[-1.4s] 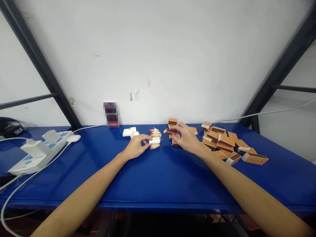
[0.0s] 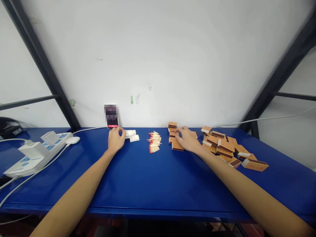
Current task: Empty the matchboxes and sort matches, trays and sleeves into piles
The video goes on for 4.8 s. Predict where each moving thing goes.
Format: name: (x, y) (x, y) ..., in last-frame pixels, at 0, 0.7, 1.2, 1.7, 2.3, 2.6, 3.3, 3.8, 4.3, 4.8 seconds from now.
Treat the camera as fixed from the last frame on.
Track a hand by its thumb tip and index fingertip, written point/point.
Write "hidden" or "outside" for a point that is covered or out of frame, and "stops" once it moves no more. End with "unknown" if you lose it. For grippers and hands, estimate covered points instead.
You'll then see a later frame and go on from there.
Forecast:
orange matchbox sleeve: (172, 140) (172, 142) (167, 139) (160, 144) (161, 143) (161, 144) (171, 138) (175, 133) (173, 131) (173, 131)
white matchbox tray: hidden hidden hidden hidden (153, 143) (152, 144) (154, 145) (156, 142) (146, 133) (126, 130)
left hand: (124, 131)/(125, 133) (138, 134)/(140, 132) (151, 145)/(154, 138) (153, 143)/(156, 139) (150, 146)/(153, 143) (148, 147)/(152, 144) (147, 147)/(151, 145) (149, 146)/(153, 144) (142, 135)/(144, 131) (121, 127)/(123, 126)
right hand: (177, 134)/(175, 133) (169, 143)/(171, 140) (164, 144)/(165, 135) (159, 147)/(156, 140) (163, 145)/(161, 143) (163, 145)/(162, 144) (175, 140)/(171, 138) (181, 133)/(178, 128) (174, 136)/(171, 133) (168, 150)/(166, 142)

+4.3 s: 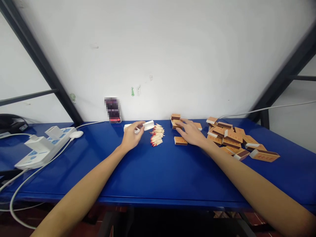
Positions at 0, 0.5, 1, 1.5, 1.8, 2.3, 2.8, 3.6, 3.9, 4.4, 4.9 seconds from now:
orange matchbox sleeve: (181, 141) (181, 141) (181, 141) (181, 141) (181, 141) (176, 140) (166, 138) (164, 137) (163, 136) (168, 134) (171, 132)
white matchbox tray: (148, 125) (128, 122) stops
left hand: (144, 127)/(146, 123) (122, 120)/(125, 119) (126, 122)/(127, 121) (127, 123)/(128, 122) (129, 123)/(128, 119) (129, 129)/(126, 117) (136, 127)/(138, 123) (158, 142)/(162, 132) (157, 141)/(161, 132) (152, 138)/(153, 130) (152, 134)/(152, 126)
right hand: (177, 127)/(174, 125) (172, 141)/(168, 134) (171, 134)/(170, 130) (174, 128)/(172, 129) (175, 136)/(172, 134) (180, 145)/(170, 137) (169, 144)/(162, 134) (168, 141)/(162, 133) (168, 140)/(162, 133) (172, 138)/(166, 132) (173, 137)/(169, 129)

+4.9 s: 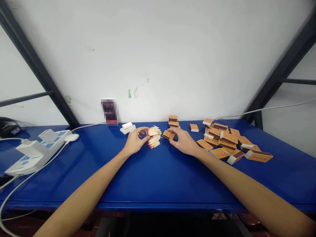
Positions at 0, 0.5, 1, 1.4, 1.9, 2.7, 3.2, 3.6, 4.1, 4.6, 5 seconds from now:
orange matchbox sleeve: (168, 134) hidden hidden hidden hidden (169, 139) (169, 139) (169, 138) (174, 130) stops
white matchbox tray: (152, 132) (154, 133) (154, 133) (153, 133) (155, 136) (162, 125) (152, 137) (144, 150) (144, 149) (136, 145) (134, 145)
bunch of red-tipped matches: (153, 132) (155, 133) (153, 135) (154, 139) stops
left hand: (149, 136)/(149, 128) (148, 137)/(150, 129) (148, 138)/(150, 131) (147, 139)/(149, 129) (154, 148)/(151, 132) (154, 147)/(153, 137) (153, 142)/(156, 128) (139, 132)/(141, 134) (149, 155)/(150, 142) (139, 149)/(139, 142) (145, 149)/(148, 149)
right hand: (170, 139)/(166, 131) (162, 133)/(159, 125) (156, 131)/(154, 131) (157, 133)/(154, 131) (160, 138)/(157, 136) (166, 126)/(165, 125) (155, 136)/(154, 136) (167, 136)/(166, 132) (176, 132)/(172, 129) (154, 153)/(151, 151) (159, 153)/(160, 155)

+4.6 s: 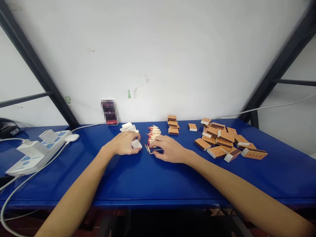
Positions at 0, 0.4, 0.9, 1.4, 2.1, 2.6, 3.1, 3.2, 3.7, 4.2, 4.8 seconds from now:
white matchbox tray: (136, 144) (134, 143) (130, 141) (126, 139) stops
left hand: (139, 149)/(139, 141) (145, 148)/(148, 148) (146, 149)/(147, 150) (156, 145)/(153, 146) (150, 139)/(146, 140) (151, 140)/(150, 142) (146, 146)/(145, 148) (146, 145)/(146, 146) (144, 135)/(144, 132) (138, 132)/(135, 137) (139, 137)/(140, 131)
right hand: (154, 152)/(151, 150) (159, 152)/(160, 154) (161, 153)/(161, 155) (160, 153)/(159, 156) (156, 149)/(154, 146) (155, 148)/(158, 145) (155, 148)/(156, 144) (155, 148)/(157, 145) (155, 147)/(157, 142) (154, 148)/(158, 149) (192, 144)/(192, 140)

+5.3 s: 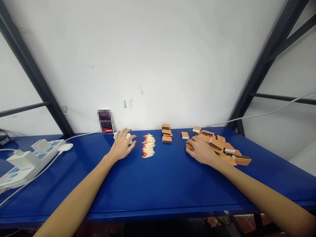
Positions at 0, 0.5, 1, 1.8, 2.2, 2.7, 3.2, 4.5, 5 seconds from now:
orange matchbox sleeve: (190, 145) (188, 140) (175, 140) (158, 148) (155, 150) (157, 150) (162, 147) stops
red-tipped match: hidden hidden hidden hidden hidden hidden hidden (148, 171) (152, 160)
left hand: (135, 141)/(136, 137) (141, 146)/(145, 145) (142, 146)/(144, 148) (148, 153)/(152, 144) (149, 148)/(152, 145) (149, 149)/(147, 149) (145, 147)/(146, 147) (146, 149)/(147, 146) (145, 151)/(148, 149)
right hand: (187, 146)/(187, 146) (186, 140)/(185, 139) (172, 141)/(168, 137) (163, 152)/(153, 142) (158, 153)/(151, 145) (160, 154)/(152, 146) (164, 152)/(157, 140) (152, 174)/(150, 165) (154, 160)/(153, 162)

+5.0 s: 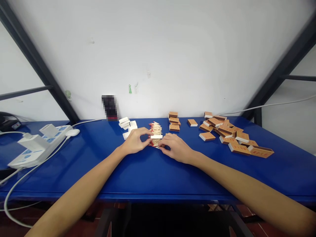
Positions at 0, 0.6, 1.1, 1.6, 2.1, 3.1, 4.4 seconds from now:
orange matchbox sleeve: (171, 135) (171, 135) (171, 136) (170, 137) (175, 124) stops
orange matchbox sleeve: (207, 136) (207, 136) (207, 136) (207, 136) (207, 136) (169, 135) (175, 138)
white matchbox tray: (157, 137) (141, 124) (129, 125) (128, 128) (126, 132) stops
white matchbox tray: hidden hidden hidden hidden hidden (163, 135) (156, 136)
left hand: (151, 138)/(154, 136) (135, 121)/(136, 121) (124, 123)/(126, 124) (130, 126)/(131, 123) (158, 148)/(161, 135) (156, 140)/(159, 134) (153, 141)/(154, 133)
right hand: (160, 147)/(159, 149) (162, 147)/(162, 149) (159, 145)/(155, 142) (171, 140)/(167, 134) (177, 127)/(176, 123) (167, 139)/(160, 132) (175, 141)/(167, 132)

